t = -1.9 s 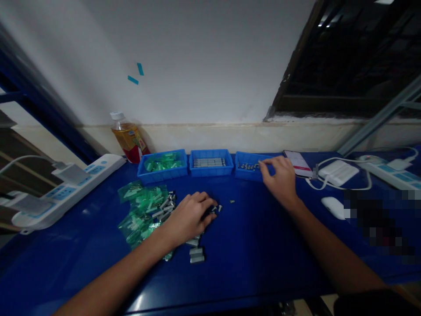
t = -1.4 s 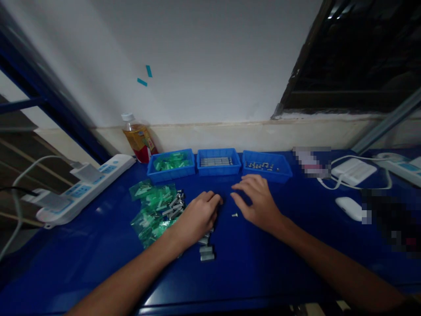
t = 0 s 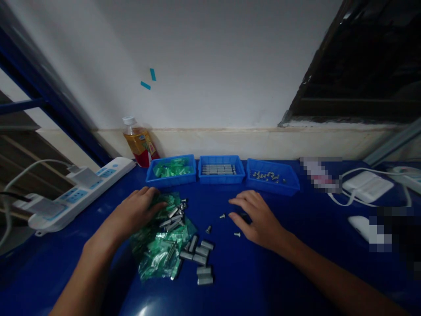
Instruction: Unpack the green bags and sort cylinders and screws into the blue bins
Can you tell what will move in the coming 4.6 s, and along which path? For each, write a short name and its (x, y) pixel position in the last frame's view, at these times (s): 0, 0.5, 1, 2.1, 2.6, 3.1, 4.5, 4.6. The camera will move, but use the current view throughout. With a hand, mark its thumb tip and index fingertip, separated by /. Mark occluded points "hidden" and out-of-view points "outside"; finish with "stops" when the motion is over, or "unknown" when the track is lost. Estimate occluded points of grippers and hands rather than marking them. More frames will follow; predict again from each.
small green plastic bag: hidden (185, 201) (199, 194) (149, 151) (163, 168) hidden hidden hidden
small green plastic bag: hidden (195, 202) (210, 191) (199, 193) (199, 193) hidden (240, 178) (249, 188)
left hand: (166, 203)/(161, 198) (186, 193)/(185, 192) (202, 196)/(205, 195) (149, 149)/(141, 151) (162, 168)/(156, 165) unknown
right hand: (233, 214)/(230, 204) (227, 223)/(223, 214) (231, 212)/(226, 214) (232, 218)/(226, 207) (231, 219)/(225, 209) (229, 219)/(223, 212) (248, 202)/(245, 197) (252, 197)/(248, 196)

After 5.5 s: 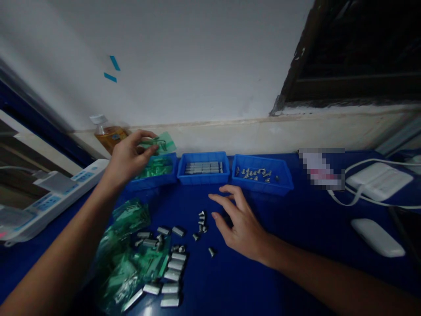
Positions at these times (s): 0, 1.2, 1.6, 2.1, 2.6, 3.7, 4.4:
small green plastic bag: (159, 144) (160, 165) (155, 163) stops
small silver screw: hidden hidden hidden (210, 216) (209, 214) (210, 217) (257, 173)
left hand: (160, 149)/(158, 141) (159, 161)/(156, 160) (195, 207)/(198, 207) (198, 216)/(203, 218) (205, 219)/(209, 213) (205, 222)/(208, 218) (197, 220)/(208, 215)
right hand: (217, 214)/(209, 198) (202, 239)/(199, 216) (207, 228)/(204, 214) (214, 219)/(212, 219) (213, 217)/(212, 218) (212, 222)/(215, 221) (258, 177)/(261, 171)

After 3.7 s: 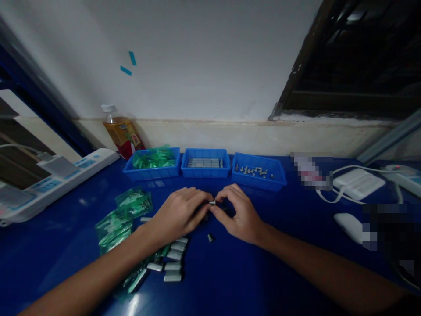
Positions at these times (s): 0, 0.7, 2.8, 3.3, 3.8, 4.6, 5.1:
small silver screw: (212, 203) (257, 167) hidden hidden hidden hidden hidden
small silver screw: hidden hidden hidden (204, 201) (203, 200) (213, 206) (229, 185)
left hand: (208, 207)/(210, 205) (200, 207)/(209, 204) (204, 209)/(207, 212) (203, 202)/(206, 203) (207, 199)/(206, 202) (211, 211)/(215, 208) (207, 210)/(213, 204)
right hand: (215, 206)/(218, 207) (257, 169)/(260, 164) unknown

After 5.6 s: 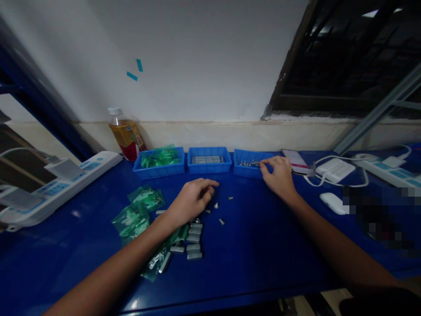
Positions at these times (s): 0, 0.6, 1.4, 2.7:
small silver screw: hidden (226, 196) (226, 196) (260, 163)
pile of green plastic bags: (138, 219) (138, 219) (138, 219) (172, 240)
left hand: (213, 191)/(218, 187) (226, 192)/(230, 197) (225, 195)/(227, 202) (192, 201)/(190, 189)
right hand: (261, 164)/(260, 166) (230, 198)/(228, 198) (230, 198)/(227, 197) (263, 164)/(261, 167)

